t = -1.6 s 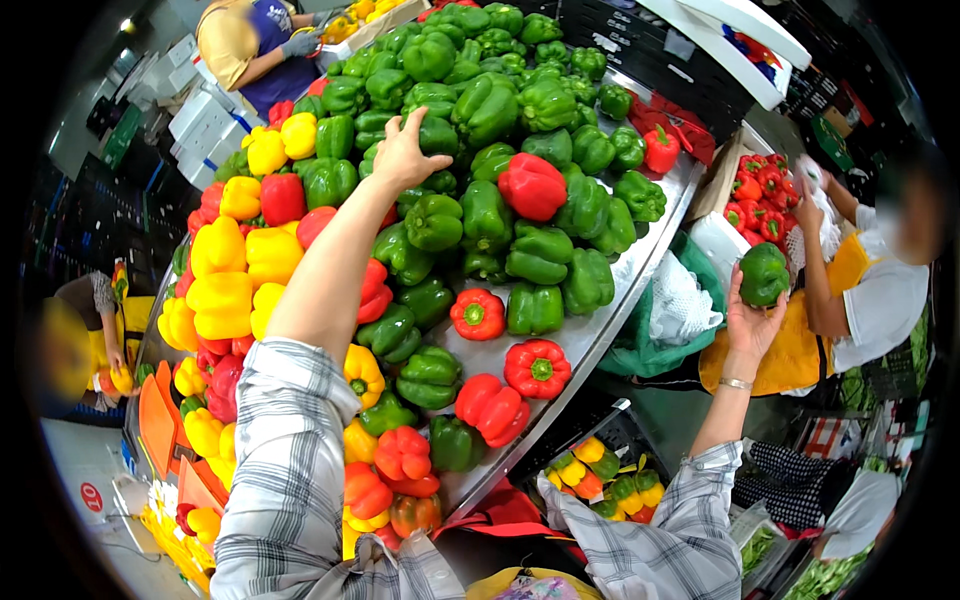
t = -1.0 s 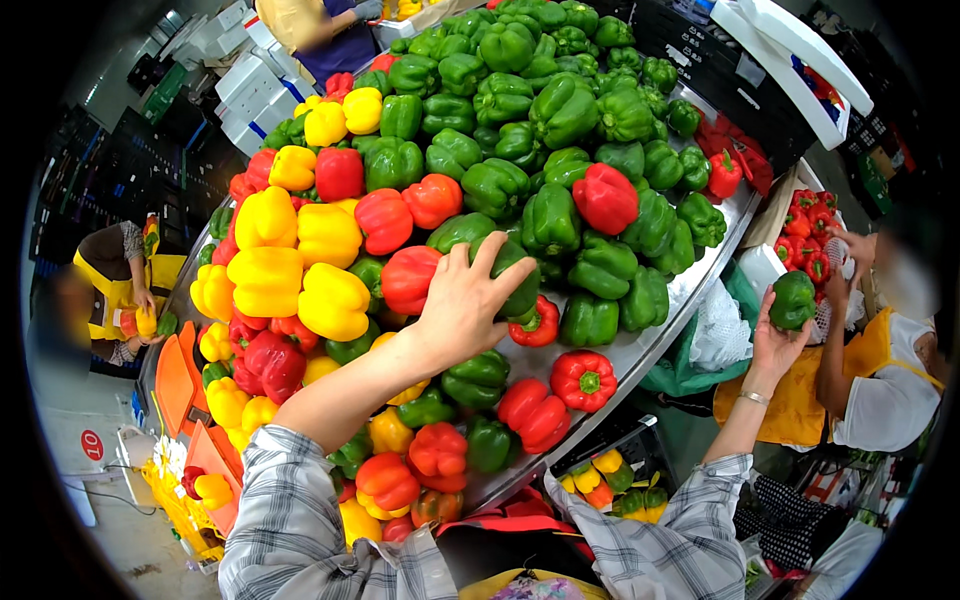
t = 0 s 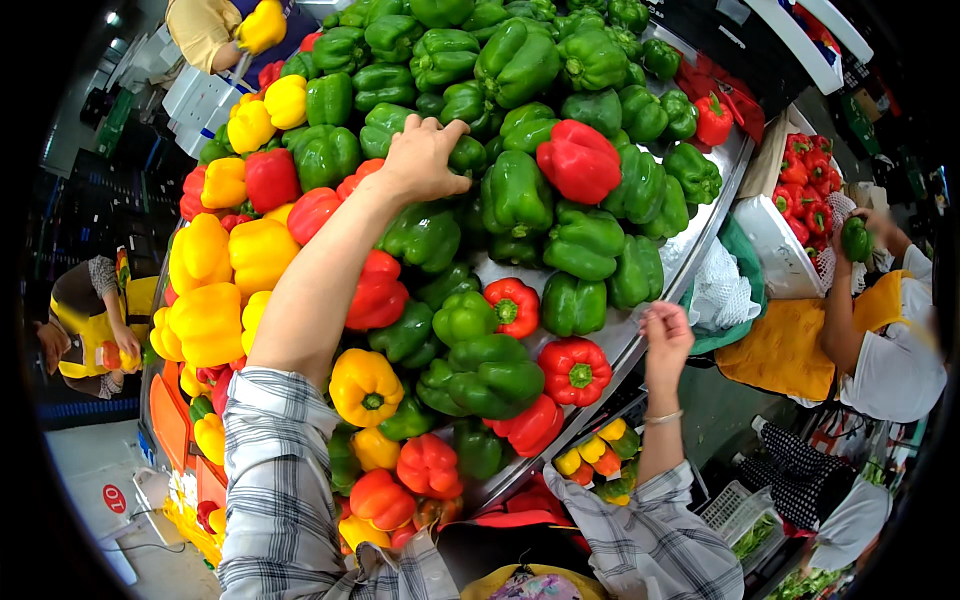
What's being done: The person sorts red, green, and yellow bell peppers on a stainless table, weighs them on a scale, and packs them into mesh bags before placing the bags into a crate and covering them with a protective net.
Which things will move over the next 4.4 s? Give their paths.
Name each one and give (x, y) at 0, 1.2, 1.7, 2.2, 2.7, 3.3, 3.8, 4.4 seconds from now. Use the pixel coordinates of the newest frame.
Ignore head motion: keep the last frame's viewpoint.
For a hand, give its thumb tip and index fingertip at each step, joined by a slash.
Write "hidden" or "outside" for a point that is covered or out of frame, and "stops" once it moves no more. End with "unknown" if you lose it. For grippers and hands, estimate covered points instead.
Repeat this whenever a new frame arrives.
green bell pepper: (456, 154) (484, 269) (484, 269) (484, 269) hidden hidden hidden hidden
lobed green bell pepper: (468, 105) (462, 99) (413, 155) (343, 524) (268, 557) (254, 568) (235, 544) (235, 544)
yellow mesh bag with label: hidden hidden hidden hidden hidden outside (269, 567) (281, 598)
left hand: (461, 185)/(459, 128) (492, 109)/(438, 96) (433, 185)/(387, 113) (352, 530)/(353, 551) (278, 571)/(248, 543) (273, 574)/(255, 565) (288, 564)/(289, 564) (291, 576)/(297, 565)
right hand: (650, 312)/(652, 307) (625, 344)/(622, 341) (622, 335)/(619, 333) (388, 566)/(334, 466) (271, 562)/(261, 543) (266, 576)/(239, 556) (285, 577)/(263, 570) (318, 587)/(326, 588)

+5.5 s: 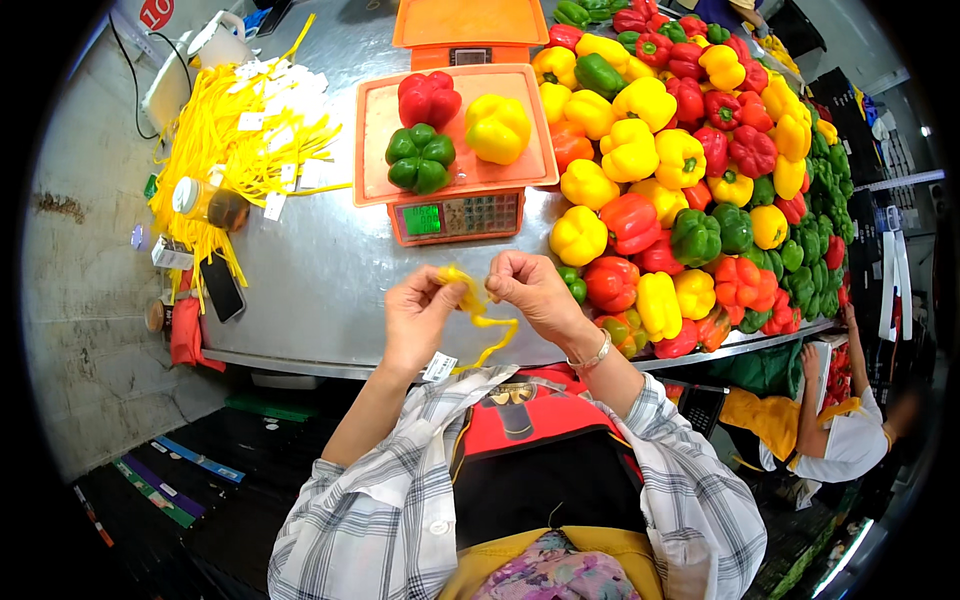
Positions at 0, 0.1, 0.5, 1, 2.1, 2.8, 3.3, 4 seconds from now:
red bell pepper: (429, 99) (429, 99) (429, 99) (429, 99) (429, 99) (429, 99) (429, 99) (449, 68)
yellow mesh bag with label: (470, 295) (460, 286) (470, 304) (468, 283) (472, 263) (513, 250) (411, 73) (428, 29)
left hand: (461, 283)/(460, 286) (434, 264)/(449, 266) (407, 232)/(431, 265) (449, 224)/(459, 237) (431, 188)/(443, 197) (443, 230)/(462, 223) (380, 80)/(381, 83) (403, 59)/(422, 58)
right hand: (486, 282)/(502, 292) (496, 266)/(506, 280) (462, 308)/(485, 300) (489, 295)/(480, 305) (486, 302)/(467, 313) (556, 215)/(540, 232) (482, 74)/(481, 83) (481, 48)/(451, 53)

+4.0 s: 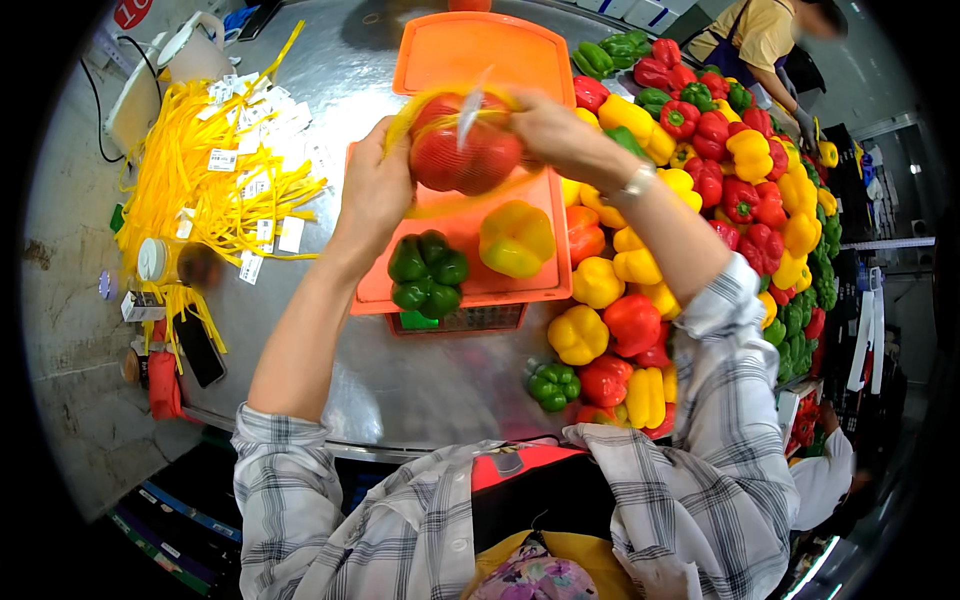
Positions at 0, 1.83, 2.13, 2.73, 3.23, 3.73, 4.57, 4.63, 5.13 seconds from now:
lobed green bell pepper: (427, 273) hidden (387, 274) (406, 263) (558, 510) (553, 485) (537, 454) (542, 459) (538, 447)
red bell pepper: (463, 144) (431, 259) (476, 240) (543, 401) (558, 443) (573, 484) hidden hidden hidden
yellow bell pepper: (516, 238) hidden (410, 268) (468, 320) (559, 521) (562, 482) hidden hidden hidden
yellow mesh bag with label: (462, 142) (417, 265) (451, 248) (475, 331) (550, 493) (549, 474) (527, 447) (532, 451) (477, 375)
left hand: (409, 132)/(432, 128) (333, 244)/(349, 251) (356, 256)/(366, 270) (335, 258)/(348, 260) (494, 500)/(477, 527) (504, 454)/(496, 451) (508, 419)/(501, 374) (508, 412)/(505, 376) (455, 383)/(448, 354)
right hand: (507, 126)/(467, 124) (462, 224)/(439, 218) (471, 234)/(449, 219) (452, 206)/(453, 218) (657, 375)/(644, 368) (551, 460)/(574, 428) (496, 446)/(473, 440) (507, 447)/(475, 441) (483, 512)/(481, 502)

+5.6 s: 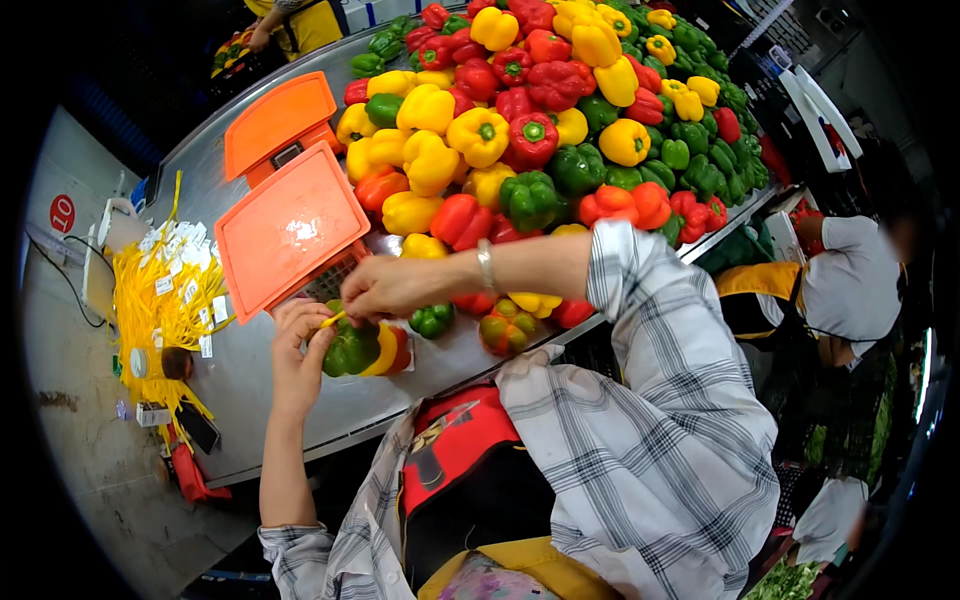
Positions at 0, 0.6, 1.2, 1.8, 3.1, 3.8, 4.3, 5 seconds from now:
lobed green bell pepper: (350, 343) (297, 402) (298, 435) (352, 395) (357, 387) (362, 371) (352, 359) (356, 356)
red bell pepper: (399, 349) (460, 246) hidden hidden hidden hidden hidden hidden
yellow bell pepper: (381, 348) (389, 311) (331, 446) (373, 414) (376, 405) (379, 391) (371, 386) (365, 378)
yellow mesh bag with label: (365, 345) (348, 346) (290, 441) (348, 399) (351, 388) (357, 372) (349, 363) (347, 351)
left hand: (328, 330)/(328, 326) (226, 479)/(239, 493) (253, 423)/(251, 416) (322, 381)/(322, 382) (334, 375)/(328, 373) (338, 356)/(336, 355) (323, 343)/(329, 342) (333, 338)/(335, 331)
right hand: (348, 319)/(353, 326) (305, 473)/(304, 483) (250, 395)/(229, 385) (325, 380)/(317, 374) (339, 364)/(338, 357) (341, 353)/(345, 349) (340, 342)/(340, 334) (324, 309)/(320, 306)

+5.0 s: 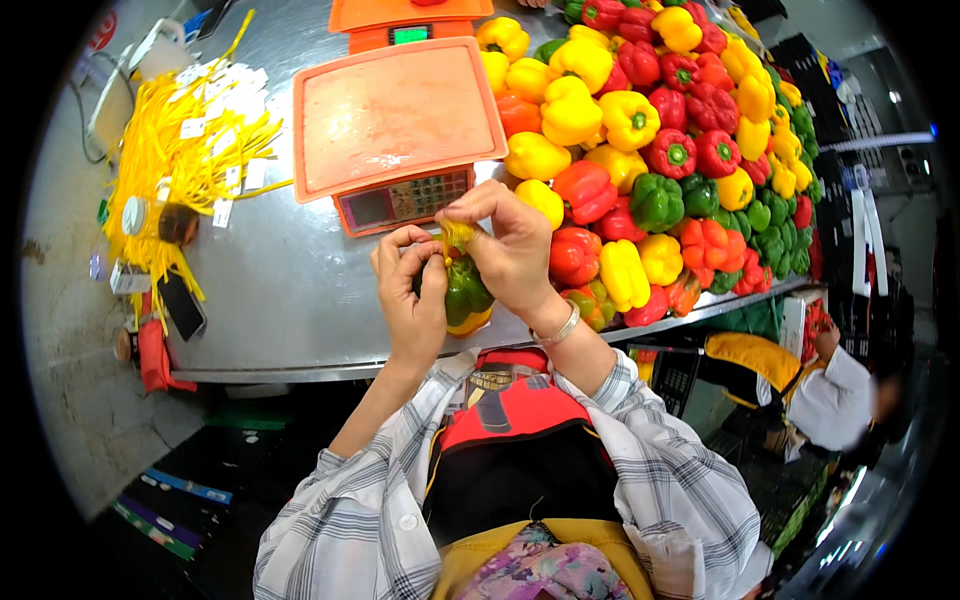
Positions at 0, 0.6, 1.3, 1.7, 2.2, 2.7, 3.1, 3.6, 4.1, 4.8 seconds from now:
lobed green bell pepper: (461, 289) (441, 270) (710, 356) (669, 409) (653, 400) stops
red bell pepper: hidden (505, 333) (623, 396) (648, 408) (663, 363) stops
yellow bell pepper: (470, 319) (479, 310) (703, 391) (659, 409) (657, 381) stops
yellow mesh bag with label: (461, 283) (466, 294) (710, 377) (659, 409) (657, 381) stops
white foam net sheet: hidden hidden (540, 285) (540, 285) (540, 285) (540, 285) (540, 285) (540, 285) (542, 290) (678, 419)
left hand: (438, 260)/(441, 251) (442, 282)/(412, 213) (696, 353)/(725, 315) (669, 338)/(679, 338) (653, 332)/(659, 332) (658, 358)/(666, 356) (539, 376)/(540, 370) (468, 278)/(443, 286) (508, 281)/(500, 279) (650, 418)/(640, 420)
right hand: (454, 226)/(455, 221) (442, 182)/(448, 160) (677, 403)/(714, 376) (661, 406)/(655, 406) (650, 362)/(637, 362) (610, 376)/(608, 373) (601, 359)/(600, 352) (574, 359)/(570, 351) (577, 357)/(581, 352) (649, 470)/(643, 465)

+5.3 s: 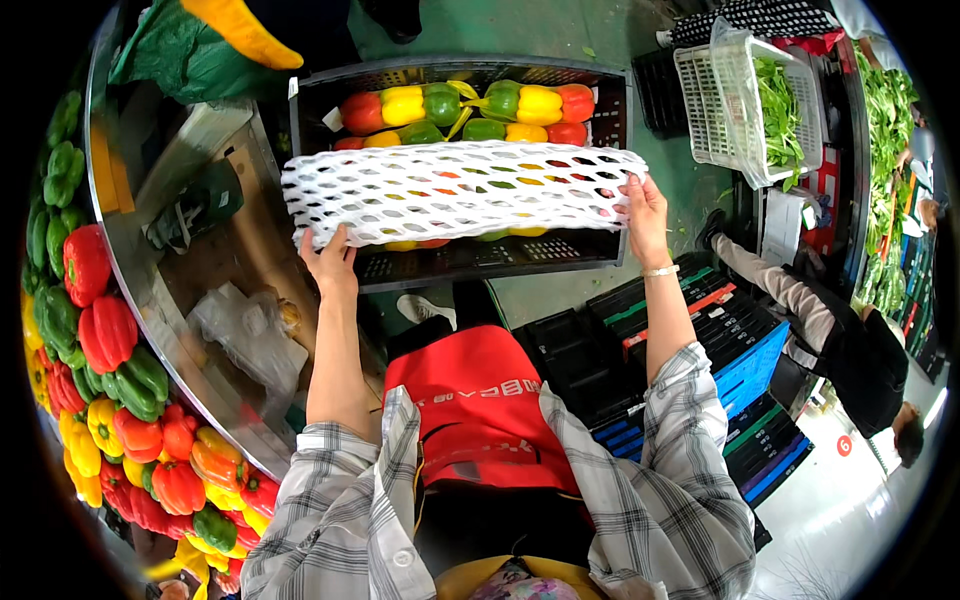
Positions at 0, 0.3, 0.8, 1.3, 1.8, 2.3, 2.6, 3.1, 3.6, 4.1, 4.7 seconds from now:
white foam net sheet: (465, 192) (504, 126) (465, 147) (456, 150) (310, 337) stops
orange-red bell pepper: (138, 435) (138, 435) (138, 435) (138, 435) (138, 435) (138, 435) (138, 435) (123, 480) (312, 597) (312, 588) (313, 589)
round dark green bell pepper: (214, 526) (214, 526) (214, 526) (214, 526) (214, 526) (214, 526) (214, 526) (214, 526) (221, 535) (252, 557) (291, 573)
left hand: (342, 224)/(310, 226) (300, 219)/(247, 206) (376, 217)/(350, 218) (403, 213)/(394, 186) (406, 220)/(389, 186) (371, 392)/(357, 368) (320, 484)/(303, 474) (305, 568)/(289, 561) (307, 586)/(308, 597) (308, 577)/(319, 596) (352, 578)/(350, 580)
right hand: (632, 175)/(621, 170) (718, 158)/(708, 143) (595, 134)/(599, 133) (495, 231)/(493, 212) (496, 235)/(492, 210) (348, 318)/(333, 310) (157, 399)/(129, 394) (128, 479)/(103, 442) (248, 560)/(219, 565) (271, 579)/(234, 567) (216, 528)/(206, 534)

